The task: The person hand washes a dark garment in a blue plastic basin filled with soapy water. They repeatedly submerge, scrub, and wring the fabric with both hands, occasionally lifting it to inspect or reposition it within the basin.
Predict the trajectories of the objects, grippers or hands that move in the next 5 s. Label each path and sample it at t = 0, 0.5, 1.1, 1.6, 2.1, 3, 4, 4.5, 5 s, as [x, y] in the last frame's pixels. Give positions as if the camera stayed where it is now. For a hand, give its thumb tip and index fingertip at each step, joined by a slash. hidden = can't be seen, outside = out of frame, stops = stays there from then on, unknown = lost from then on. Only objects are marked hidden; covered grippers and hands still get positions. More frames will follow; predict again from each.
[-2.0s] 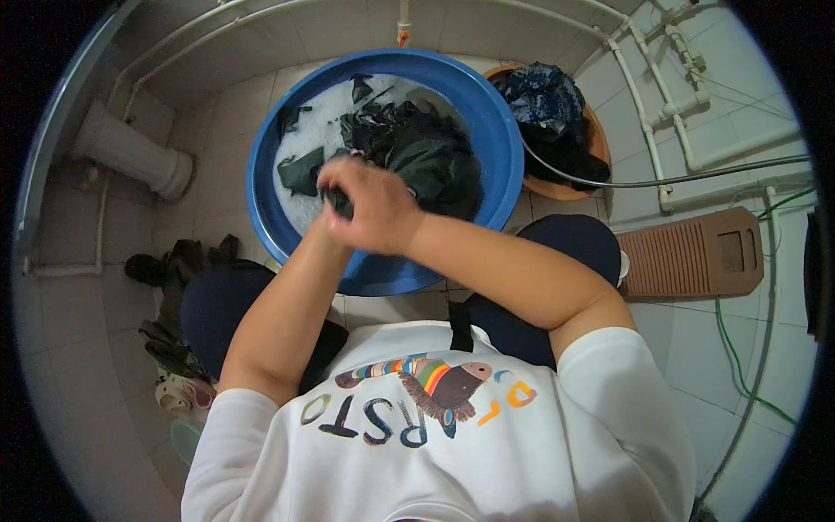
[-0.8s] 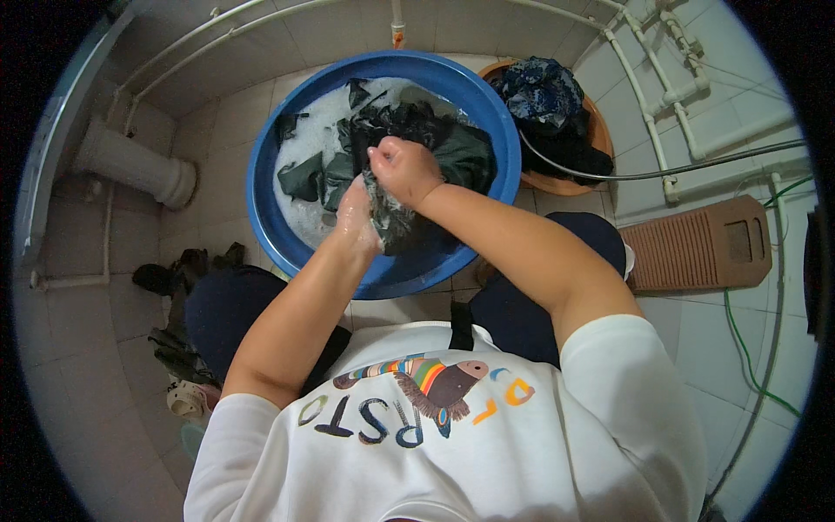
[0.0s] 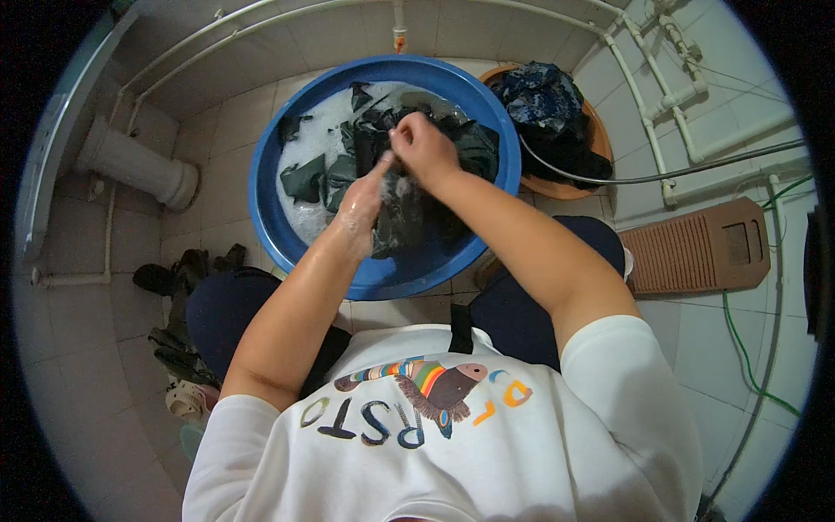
dark green and black garment: [402, 176] [375, 155] [381, 165] [387, 158] [382, 179] [391, 157] [376, 153] [378, 156] [398, 188]
left hand: [386, 157]/[404, 170] [311, 141]/[342, 136] [358, 181]/[368, 176] [359, 158]/[384, 163] [338, 156]/[358, 151] [346, 180]/[368, 178] [360, 174]/[378, 168] [362, 165]/[379, 168] [384, 177]/[380, 166]
right hand: [387, 135]/[398, 132] [397, 144]/[392, 116] [346, 223]/[352, 217] [359, 182]/[374, 178] [361, 150]/[362, 137] [341, 208]/[354, 209] [350, 201]/[361, 196] [357, 213]/[365, 209] [396, 143]/[405, 133]

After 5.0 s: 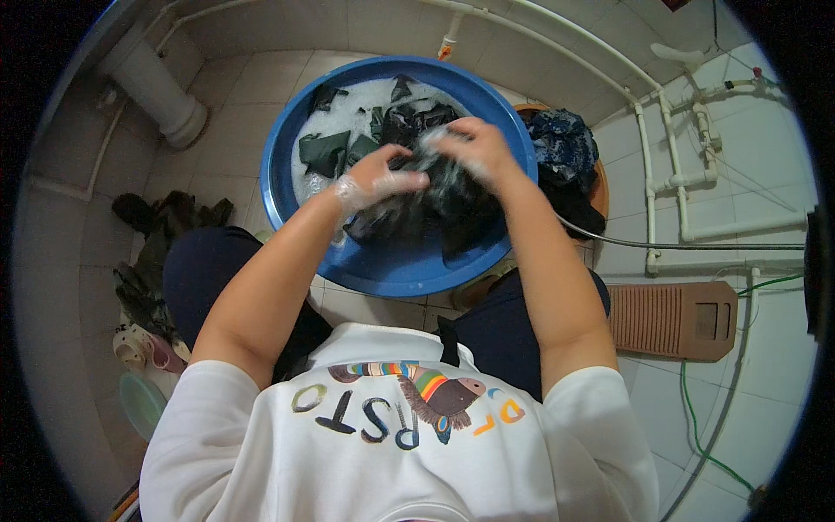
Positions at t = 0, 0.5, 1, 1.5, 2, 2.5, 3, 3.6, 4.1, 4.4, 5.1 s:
dark green and black garment: [424, 189] [412, 162] [414, 150] [422, 146] [407, 156] [420, 152] [432, 175] [427, 151] [411, 173] [411, 173] [397, 167]
left hand: [416, 174]/[411, 162] [365, 124]/[387, 127] [392, 151]/[414, 158] [392, 150]/[411, 167] [351, 112]/[378, 117] [389, 148]/[413, 156] [425, 158]/[418, 159] [379, 167]/[396, 168] [386, 124]/[397, 129] [374, 150]/[367, 122] [432, 264]/[434, 249]
right hand: [438, 145]/[446, 138] [439, 148]/[442, 126] [382, 191]/[390, 191] [391, 184]/[400, 180] [435, 152]/[436, 138] [410, 154]/[419, 167] [440, 124]/[445, 128] [377, 203]/[389, 194] [434, 132]/[439, 147] [442, 174]/[445, 166] [453, 188]/[468, 189]

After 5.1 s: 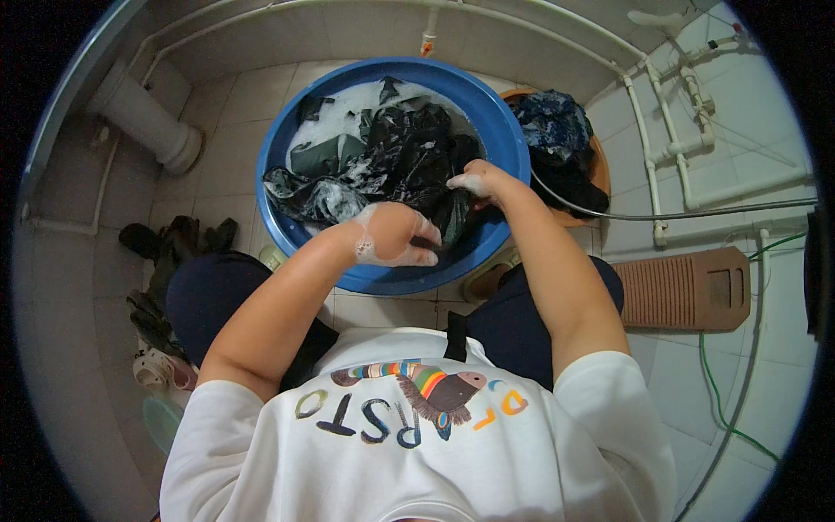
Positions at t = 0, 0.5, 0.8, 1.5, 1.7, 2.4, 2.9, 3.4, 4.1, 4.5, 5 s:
dark green and black garment: [389, 167] [388, 166] [420, 185] [436, 173] [423, 155] [415, 97] [424, 184] [451, 163] [458, 141] [435, 155] [445, 85]
left hand: [430, 258]/[431, 243] [420, 240]/[423, 234] [425, 162]/[431, 153] [431, 144]/[443, 138] [373, 98]/[373, 87] outside [380, 239]/[381, 229] [399, 148]/[397, 142] [411, 121]/[387, 85] [336, 191]/[337, 173] outside
right hand: [446, 181]/[462, 180] [458, 162]/[447, 170] [477, 138]/[473, 132] [511, 107]/[497, 92] [525, 95]/[507, 79] [546, 59]/[550, 57] [472, 143]/[454, 144] [527, 102]/[506, 90] [568, 46]/[576, 31] [557, 64]/[562, 48] [626, 65]/[617, 49]

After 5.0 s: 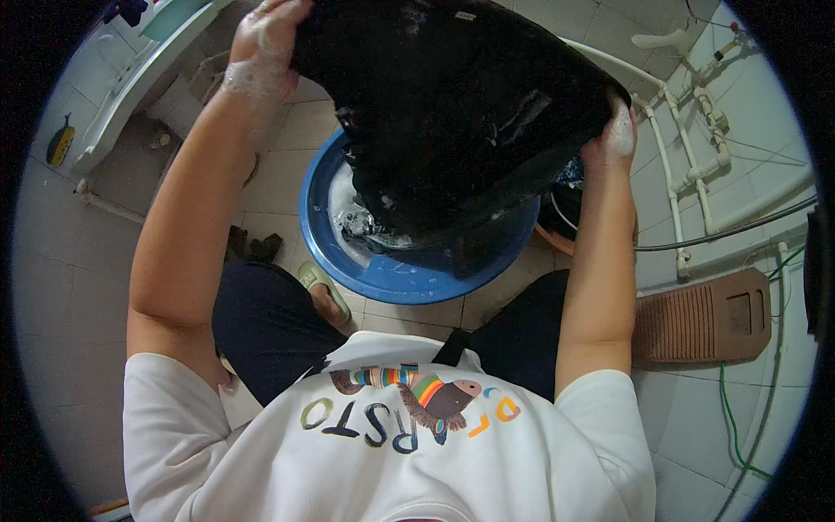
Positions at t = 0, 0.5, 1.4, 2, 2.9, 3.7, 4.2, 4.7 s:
dark green and black garment: [444, 124] [433, 199] [423, 240] [415, 199] [426, 233] [408, 223] [432, 235] [412, 227]
left hand: [301, 6]/[315, 3] [350, 135]/[369, 138] [411, 182]/[404, 180] [397, 160]/[419, 164] [401, 186]/[405, 177] [406, 188]/[418, 192] [403, 178]/[413, 178] [404, 185]/[415, 185]
right hand: [609, 89]/[602, 75] [507, 147]/[500, 151] [474, 200]/[478, 204] [365, 200]/[380, 187] [465, 204]/[473, 198] [393, 198]/[403, 205] [462, 187]/[472, 180] [387, 214]/[395, 207]

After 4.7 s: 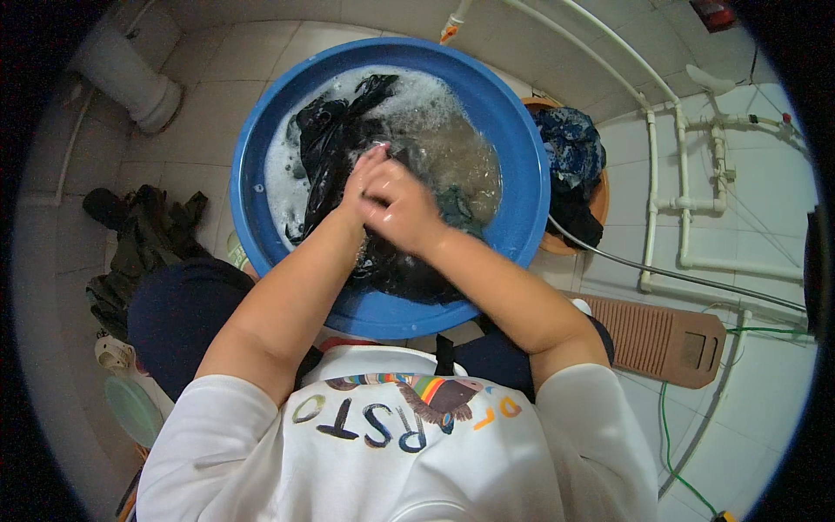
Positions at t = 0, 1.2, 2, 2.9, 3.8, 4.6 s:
dark green and black garment: [385, 215] [403, 214] [389, 210] [397, 221] [385, 217] [398, 200]
left hand: [376, 152]/[388, 151] [378, 149]/[364, 143] [360, 141]/[371, 167] [391, 169]/[370, 131] [375, 151]/[385, 159] [371, 150]/[372, 170]
right hand: [360, 205]/[371, 195] [436, 148]/[453, 148] [381, 148]/[382, 168] [426, 167]/[448, 149] [397, 149]/[395, 164] [358, 201]/[365, 204]

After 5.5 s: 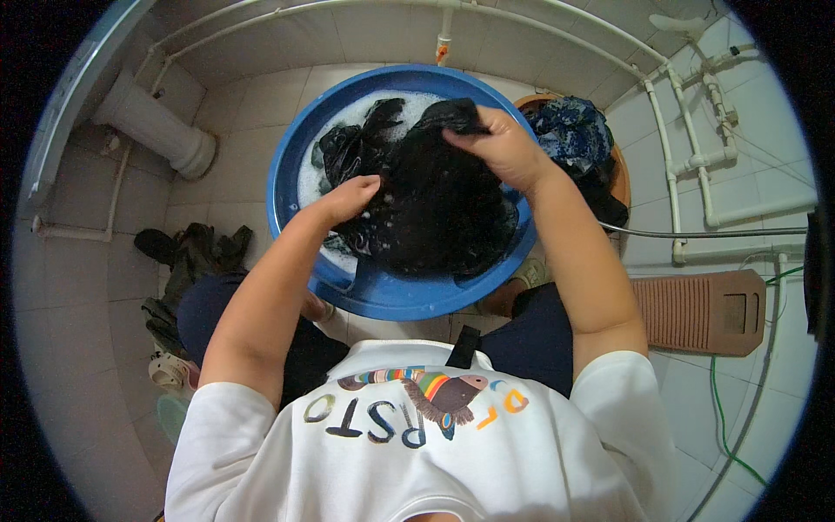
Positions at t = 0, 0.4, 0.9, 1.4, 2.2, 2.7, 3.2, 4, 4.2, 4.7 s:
dark green and black garment: [431, 196] [419, 188] [411, 213] [417, 195] [426, 216] [419, 193] [418, 212] [425, 213] [423, 200] [416, 215]
left hand: [388, 181]/[388, 174] [349, 130]/[356, 128] [393, 162]/[396, 139] [376, 149]/[398, 160] [398, 167]/[393, 164] [382, 147]/[395, 161] [397, 158]/[408, 165] [383, 162]/[377, 159] [389, 158]/[386, 152] [401, 145]/[412, 155]
right hand: [443, 141]/[432, 132] [472, 133]/[475, 121] [461, 173]/[469, 172] [367, 189]/[381, 185] [450, 180]/[463, 181] [362, 190]/[374, 188] [405, 150]/[409, 167] [459, 175]/[464, 172] [435, 155]/[441, 144] [410, 148]/[416, 158]

